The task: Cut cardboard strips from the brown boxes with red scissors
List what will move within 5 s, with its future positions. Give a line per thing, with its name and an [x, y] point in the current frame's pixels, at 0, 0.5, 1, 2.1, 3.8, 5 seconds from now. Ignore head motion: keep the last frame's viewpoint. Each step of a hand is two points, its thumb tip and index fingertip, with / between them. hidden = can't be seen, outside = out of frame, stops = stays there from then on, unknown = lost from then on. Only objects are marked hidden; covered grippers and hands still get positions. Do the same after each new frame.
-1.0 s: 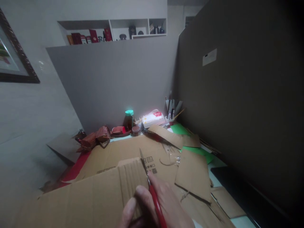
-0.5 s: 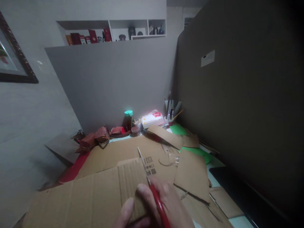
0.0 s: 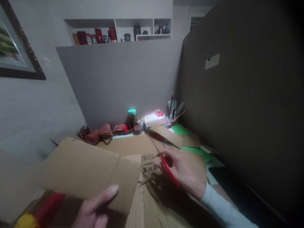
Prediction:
red-handled scissors: [165, 163] [174, 175] [175, 164] hidden [182, 166] [182, 166]
long creased plain cardboard piece: [93, 172] [90, 156] [106, 161] hidden [130, 178] hidden
cardboard strip printed 700 800: [136, 206] [136, 206] [136, 206] [136, 206] outside [147, 182]
left hand: [118, 184]/[122, 178] [98, 165]/[98, 156] [104, 168]/[102, 160] unknown
right hand: [156, 161]/[158, 159] [169, 175]/[157, 154] [173, 163]/[175, 159] [129, 173]/[124, 168] outside [135, 181]/[127, 189]

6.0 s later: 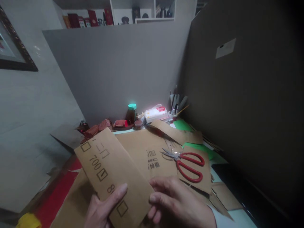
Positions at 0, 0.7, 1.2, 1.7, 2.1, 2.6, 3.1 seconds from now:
red-handled scissors: [185, 163] [176, 157] [176, 157] [180, 152] [166, 187] [164, 189] [157, 197]
cardboard strip printed 700 800: [114, 177] [106, 179] [105, 173] [122, 197] [127, 191] [99, 170] [90, 172]
left hand: [125, 180]/[124, 177] [113, 179]/[107, 168] [109, 177]/[108, 168] [99, 177]/[104, 167] unknown
right hand: [146, 195]/[146, 202] [182, 165]/[183, 168] [182, 162]/[182, 163] [175, 158]/[170, 142] [152, 208]/[154, 185] [149, 194]/[150, 180] [146, 225]/[149, 203]

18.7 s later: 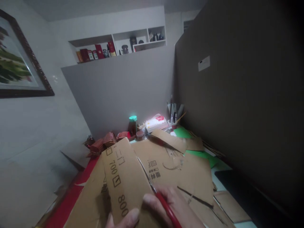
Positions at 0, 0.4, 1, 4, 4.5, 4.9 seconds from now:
red-handled scissors: [161, 198] [159, 210] [166, 182] [151, 212] [155, 194] [146, 183]
cardboard strip printed 700 800: hidden hidden [103, 190] [116, 199] [118, 201] [123, 199]
right hand: [145, 197]/[147, 211] [142, 205]/[151, 217] [153, 180]/[157, 188] [140, 223]/[152, 225] [144, 204]/[144, 193] [127, 194]/[134, 176]

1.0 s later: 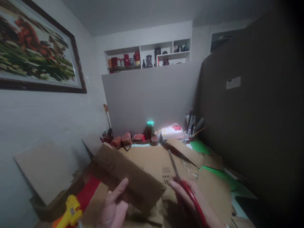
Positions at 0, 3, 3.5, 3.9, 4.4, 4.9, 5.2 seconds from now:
red-handled scissors: [184, 186] [167, 210] [173, 194] [167, 182] [172, 148] [180, 144] [177, 143]
cardboard strip printed 700 800: [127, 179] [136, 190] [137, 192] [141, 192] [146, 154] [153, 150] [152, 145]
left hand: [126, 179]/[125, 169] [143, 192]/[140, 186] [135, 187]/[136, 182] [144, 187]/[138, 180] [146, 150]/[145, 146] [154, 144]/[155, 142] [145, 137]/[149, 136]
right hand: [174, 181]/[175, 190] [156, 216]/[166, 222] [164, 199]/[161, 191] [152, 185]/[155, 174] [163, 140]/[162, 142] [167, 140]/[169, 133] [163, 142]/[169, 133]

